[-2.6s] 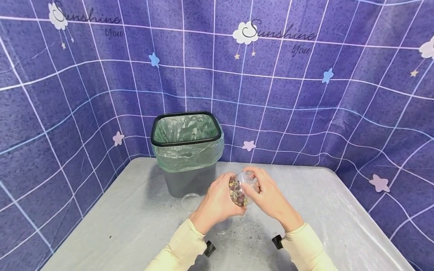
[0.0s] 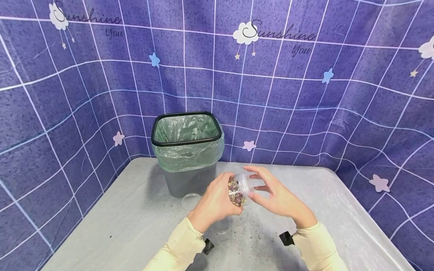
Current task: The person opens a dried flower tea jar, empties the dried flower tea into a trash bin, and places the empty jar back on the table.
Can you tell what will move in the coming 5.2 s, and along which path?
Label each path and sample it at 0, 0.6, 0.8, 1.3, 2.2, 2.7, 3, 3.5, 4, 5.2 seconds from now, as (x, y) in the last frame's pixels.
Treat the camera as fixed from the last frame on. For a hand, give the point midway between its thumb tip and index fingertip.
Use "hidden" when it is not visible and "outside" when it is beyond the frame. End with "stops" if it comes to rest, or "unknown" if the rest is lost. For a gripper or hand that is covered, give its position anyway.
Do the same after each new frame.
right hand: (242, 181) (240, 177) (241, 176) (242, 181) (241, 182) (241, 184) (242, 186) (246, 189) (247, 189) (250, 187)

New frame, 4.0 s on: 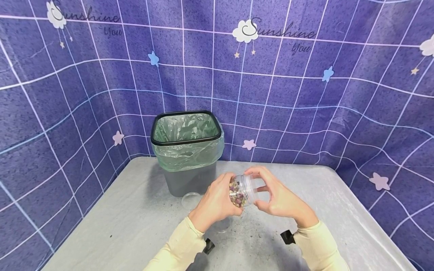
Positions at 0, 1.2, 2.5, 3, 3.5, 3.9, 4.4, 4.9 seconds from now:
clear plastic jar of dried flower tea: (239, 191) (236, 187) (230, 181) (229, 180) stops
translucent round screw lid: (252, 189) (254, 187) (255, 188) (260, 191) (264, 197) (266, 201) (268, 206) (270, 210)
left hand: (235, 194) (231, 190) (225, 184) stops
right hand: (247, 188) (250, 186) (249, 188) (253, 192) (257, 198) (259, 201) (261, 206) (262, 209)

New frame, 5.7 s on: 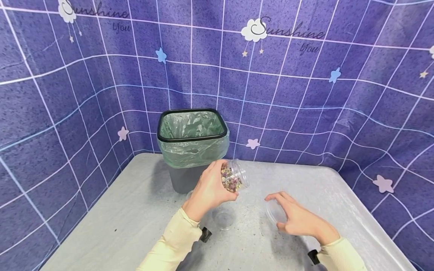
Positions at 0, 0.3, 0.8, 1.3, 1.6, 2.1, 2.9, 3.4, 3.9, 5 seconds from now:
translucent round screw lid: (275, 212) (276, 214) (277, 217) (278, 220) (278, 221) (279, 223) stops
right hand: (269, 212) (269, 213) (271, 216) (271, 219) (272, 219) (273, 221) (271, 222) (270, 223) stops

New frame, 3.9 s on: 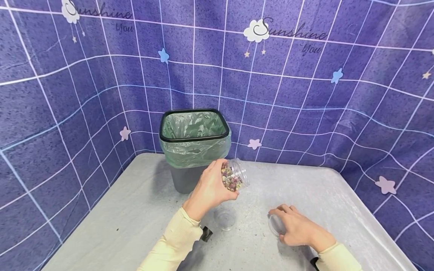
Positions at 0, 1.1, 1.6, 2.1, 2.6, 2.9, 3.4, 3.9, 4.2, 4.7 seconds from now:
clear plastic jar of dried flower tea: (234, 175) (233, 174) (231, 172) (229, 170) (223, 167) (220, 164) (212, 159) (201, 155) (194, 152) (184, 149)
left hand: (228, 178) (226, 176) (226, 175) (224, 173) (219, 169) (215, 167) (208, 162) (197, 156) (191, 154) (181, 151)
right hand: (272, 225) (271, 226) (270, 226) (269, 224) (267, 222) (266, 220) (263, 211) (259, 203) (256, 196) (251, 183)

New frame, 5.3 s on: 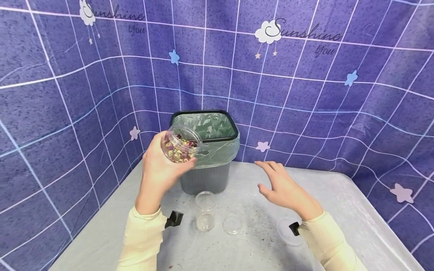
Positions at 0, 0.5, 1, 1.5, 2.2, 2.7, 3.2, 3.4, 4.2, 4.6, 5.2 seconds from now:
clear plastic jar of dried flower tea: (180, 145) (172, 142) (166, 140) (165, 140) (163, 140) (163, 139) (160, 138) (159, 134) (163, 120) (168, 111) (176, 98)
left hand: (179, 148) (170, 144) (165, 143) (164, 142) (164, 142) (162, 142) (161, 141) (160, 137) (161, 124) (165, 114) (170, 102)
right hand: (252, 173) (244, 154) (234, 138) (223, 138) (219, 142) (221, 144) stops

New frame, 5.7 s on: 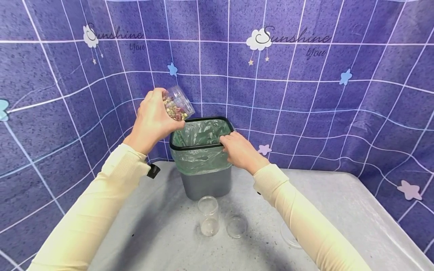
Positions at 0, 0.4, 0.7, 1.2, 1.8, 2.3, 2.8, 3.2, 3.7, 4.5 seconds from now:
clear plastic jar of dried flower tea: (176, 105) (179, 105) (180, 105) (182, 107) (185, 108) (188, 109) (190, 110) (188, 111) (188, 111) (191, 113)
left hand: (170, 108) (172, 109) (173, 109) (175, 112) (177, 112) (179, 112) (179, 112) (178, 113) (178, 113) (181, 112)

